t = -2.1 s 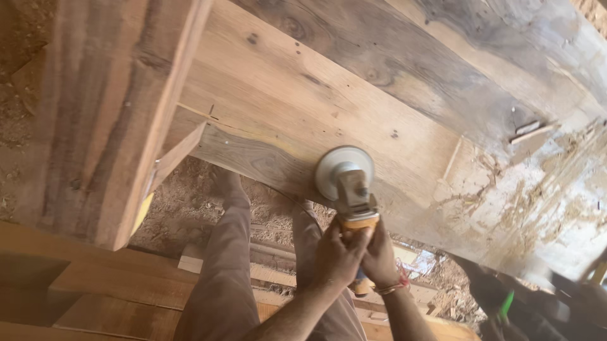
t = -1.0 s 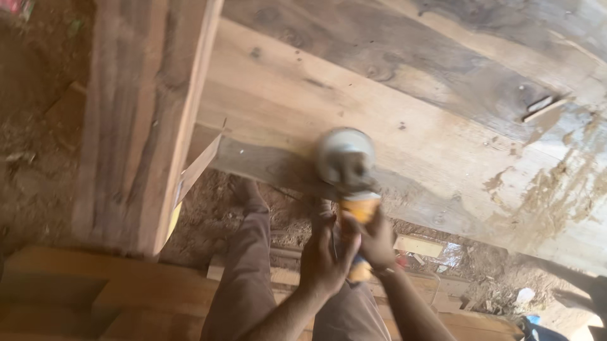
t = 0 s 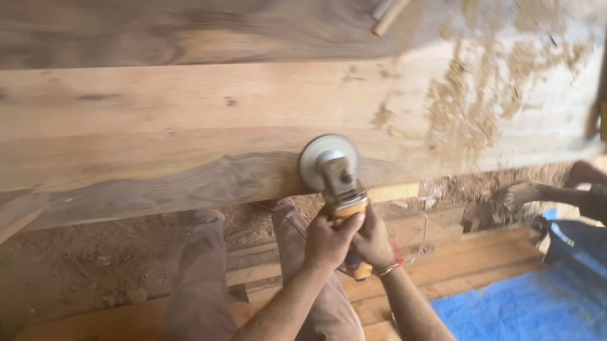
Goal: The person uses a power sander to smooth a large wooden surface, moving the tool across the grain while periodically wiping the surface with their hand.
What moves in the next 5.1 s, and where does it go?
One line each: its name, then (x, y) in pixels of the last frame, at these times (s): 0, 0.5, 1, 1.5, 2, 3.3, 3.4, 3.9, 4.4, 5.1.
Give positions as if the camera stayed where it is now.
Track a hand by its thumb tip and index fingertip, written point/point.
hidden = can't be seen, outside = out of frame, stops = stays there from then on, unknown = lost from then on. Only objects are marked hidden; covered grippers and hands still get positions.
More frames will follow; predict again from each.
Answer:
yellow angle grinder with sanding disc: (343, 197) (454, 206) (305, 203) (301, 174) (524, 168) outside outside (175, 68) (403, 84) (466, 102)
left hand: (361, 214)/(348, 209) (466, 223)/(442, 214) (319, 222)/(299, 217) (295, 206)/(290, 217) (394, 46)/outside outside outside (194, 82)/(191, 81) (433, 100)/(397, 92) (498, 111)/(455, 106)
right hand: (341, 224)/(352, 195) (438, 223)/(444, 210) (294, 227)/(316, 201) (302, 216)/(329, 185) (508, 178)/(519, 169) outside outside (193, 110)/(211, 58) (399, 126)/(419, 88) (440, 135)/(455, 121)

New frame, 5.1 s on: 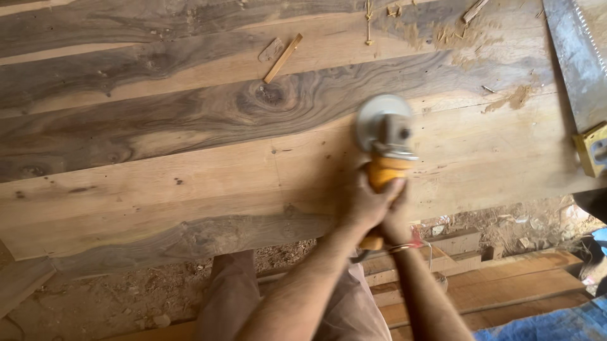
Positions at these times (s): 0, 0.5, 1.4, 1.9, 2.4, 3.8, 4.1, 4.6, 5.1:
yellow angle grinder with sanding disc: (389, 161) (226, 173) (421, 156) (473, 155) (378, 143) (205, 54) (339, 41) (427, 67) (204, 81)
left hand: (400, 180)/(376, 167) (229, 192)/(230, 179) (441, 170)/(416, 158) (357, 162)/(355, 112) (72, 143)/(17, 125) (207, 67)/(203, 57) (353, 56)/(332, 46) (448, 87)/(408, 84) (215, 93)/(214, 88)
right hand: (370, 190)/(391, 171) (225, 209)/(251, 173) (420, 191)/(442, 161) (464, 170)/(477, 158) (367, 163)/(386, 149) (210, 90)/(238, 53) (328, 72)/(354, 45) (410, 103)/(431, 81) (206, 122)/(234, 81)

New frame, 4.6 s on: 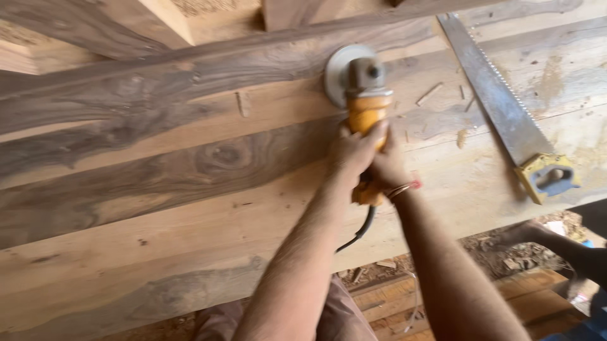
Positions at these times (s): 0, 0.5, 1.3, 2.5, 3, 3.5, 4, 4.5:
yellow angle grinder with sanding disc: (366, 109) (171, 146) (179, 192) (367, 173) (152, 222) (4, 256) (242, 192) (385, 156)
left hand: (385, 125)/(355, 123) (181, 157)/(181, 150) (189, 206)/(190, 193) (185, 175)/(148, 138) (143, 258)/(155, 248) outside/(33, 248) (250, 202)/(248, 193) (402, 163)/(380, 156)
right hand: (358, 141)/(372, 119) (176, 183)/(199, 141) (194, 227)/(203, 180) (360, 189)/(370, 177) (157, 255)/(184, 212) (49, 283)/(44, 230) (252, 221)/(262, 184) (379, 180)/(387, 163)

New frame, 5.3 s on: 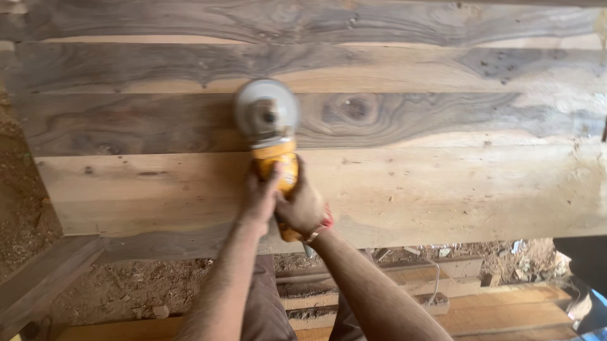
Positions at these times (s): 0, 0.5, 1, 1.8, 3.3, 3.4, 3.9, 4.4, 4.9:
yellow angle grinder with sanding disc: (273, 152) (287, 161) (521, 184) (301, 176) (538, 196) (509, 190) (294, 174) (95, 186) (169, 201)
left hand: (279, 163)/(274, 150) (294, 176)/(293, 160) (389, 129)/(360, 81) (322, 195)/(312, 184) (447, 233)/(435, 180) (478, 253)/(456, 201) (306, 197)/(291, 184) (103, 200)/(119, 188) (175, 219)/(182, 198)
right hand: (274, 191)/(300, 152) (305, 205)/(315, 164) (505, 203)/(517, 196) (315, 219)/(329, 180) (525, 218)/(531, 207) (493, 217)/(502, 206) (298, 215)/(317, 179) (119, 230)/(132, 182) (198, 240)/(204, 195)

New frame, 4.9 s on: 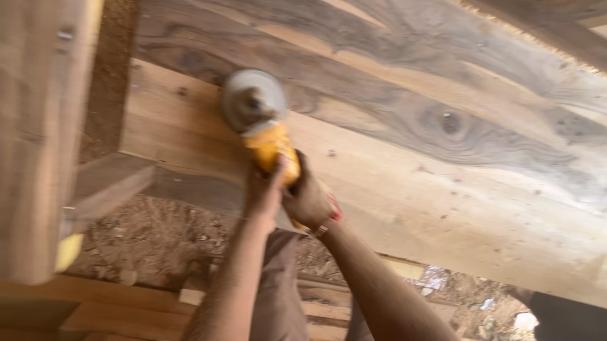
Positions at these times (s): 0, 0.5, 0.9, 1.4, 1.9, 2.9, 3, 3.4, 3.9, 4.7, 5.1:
yellow angle grinder with sanding disc: (267, 140) (484, 193) (582, 237) outside (521, 210) (495, 197) (527, 207) outside (588, 232) outside (580, 228)
left hand: (280, 155)/(272, 144) (509, 215)/(477, 199) outside/(585, 242) outside/(589, 252) (542, 234)/(508, 210) (503, 220)/(483, 213) (552, 232)/(532, 224) outside outside/(575, 241) (558, 272)/(568, 247) (589, 262)/(545, 245)
right hand: (279, 187)/(295, 147) (487, 231)/(502, 203) (570, 270)/(585, 249) (585, 275)/(586, 265) (503, 241)/(523, 225) (500, 235)/(519, 210) (516, 249)/(526, 231) outside (570, 264)/(588, 247) outside (573, 259)/(577, 248)

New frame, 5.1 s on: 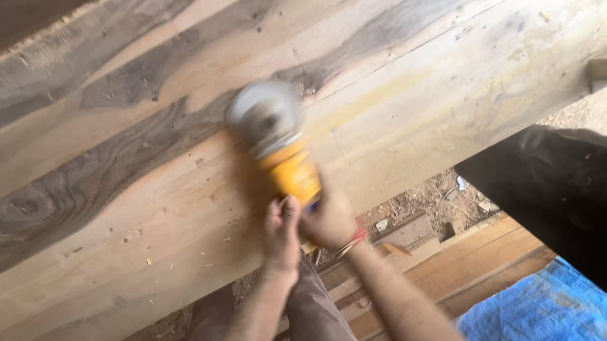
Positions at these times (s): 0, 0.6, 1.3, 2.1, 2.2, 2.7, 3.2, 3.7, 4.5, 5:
yellow angle grinder with sanding disc: (283, 156) (360, 123) (423, 117) (341, 256) (313, 269) (327, 270) (378, 248) (289, 292) outside (193, 324)
left hand: (289, 202)/(283, 196) (386, 144)/(381, 141) (343, 215)/(324, 157) (358, 286)/(343, 261) (333, 291)/(327, 273) (340, 303)/(329, 284) (389, 275)/(358, 247) (299, 316)/(287, 288) outside outside/(210, 316)
right hand: (291, 202)/(317, 167) (365, 173)/(379, 145) (406, 151)/(429, 138) (336, 296)/(359, 268) (316, 310)/(341, 274) (316, 315)/(347, 281) (356, 292)/(388, 267) (284, 335)/(306, 302) outside outside/(220, 316)

